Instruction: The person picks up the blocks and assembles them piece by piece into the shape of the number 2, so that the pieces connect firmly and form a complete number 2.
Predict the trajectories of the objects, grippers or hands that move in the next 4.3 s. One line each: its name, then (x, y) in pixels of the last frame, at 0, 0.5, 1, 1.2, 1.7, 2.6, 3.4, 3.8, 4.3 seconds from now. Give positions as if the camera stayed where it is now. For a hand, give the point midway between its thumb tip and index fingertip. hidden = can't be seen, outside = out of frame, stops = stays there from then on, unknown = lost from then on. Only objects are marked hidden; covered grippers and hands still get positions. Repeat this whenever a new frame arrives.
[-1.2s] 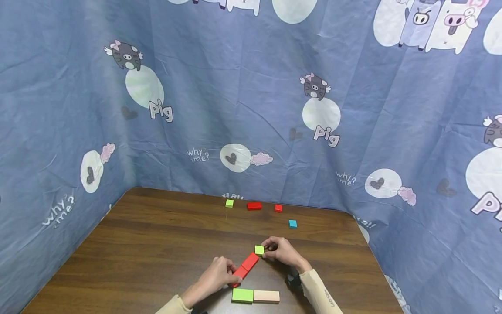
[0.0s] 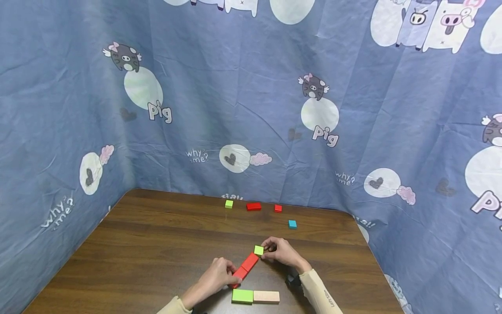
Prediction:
right hand: (255, 251) (255, 249) (270, 236) (278, 231) (289, 225) (289, 221) (287, 223) (286, 226) (280, 229)

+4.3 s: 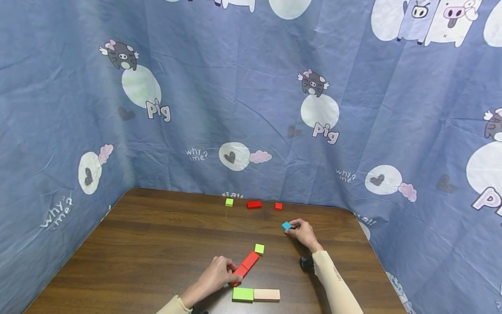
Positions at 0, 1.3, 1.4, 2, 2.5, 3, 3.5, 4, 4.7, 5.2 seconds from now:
small blue square block: (286, 226) (264, 238) (264, 238) (262, 238) stops
right hand: (280, 227) (259, 239) (259, 238) (257, 236) (256, 237) (255, 238) (255, 238) (255, 238) (257, 236) (264, 229)

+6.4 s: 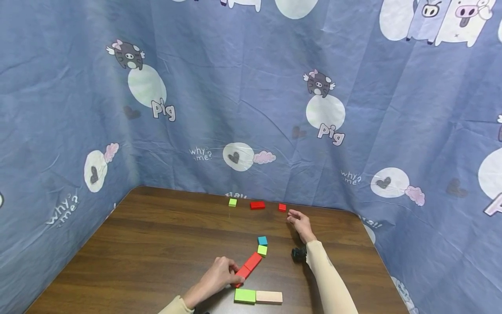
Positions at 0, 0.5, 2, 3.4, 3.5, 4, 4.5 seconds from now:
small red square block: (282, 208) (282, 208) (278, 212) (268, 224) (267, 225) (264, 227) (260, 231)
right hand: (282, 214) (279, 210) (274, 212) (263, 223) (262, 223) (259, 224) (256, 227)

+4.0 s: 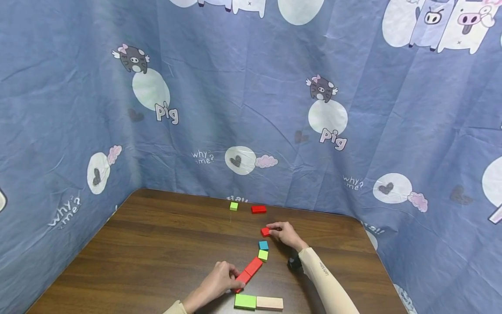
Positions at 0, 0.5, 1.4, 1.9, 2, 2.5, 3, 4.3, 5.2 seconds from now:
left hand: (235, 281) (235, 281) (236, 281) (236, 281) (237, 281) (236, 280) (236, 281) (237, 279) (230, 257)
right hand: (260, 228) (257, 231) (255, 232) (256, 232) (256, 232) (261, 224) (265, 229) (257, 244) (257, 244)

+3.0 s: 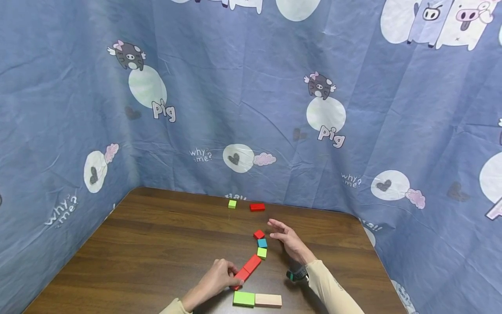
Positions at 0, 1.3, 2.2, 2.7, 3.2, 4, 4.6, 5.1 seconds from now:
left hand: (234, 278) (235, 276) (228, 254) (235, 225) (239, 211) (245, 206) stops
right hand: (263, 227) (255, 241) stops

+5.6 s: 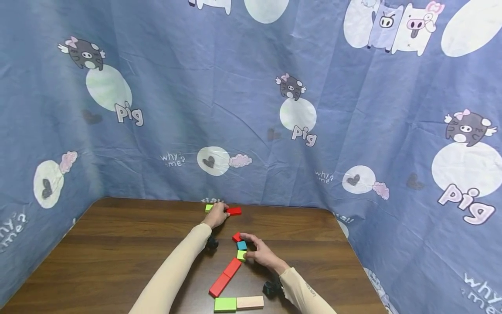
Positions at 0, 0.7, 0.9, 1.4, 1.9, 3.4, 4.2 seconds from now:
red rectangular block: (234, 211) (230, 216) (228, 219) (222, 225) (222, 229) (225, 234) (225, 234)
left hand: (222, 211) (218, 216) (216, 218) (210, 223) (209, 227) (212, 232) (213, 233)

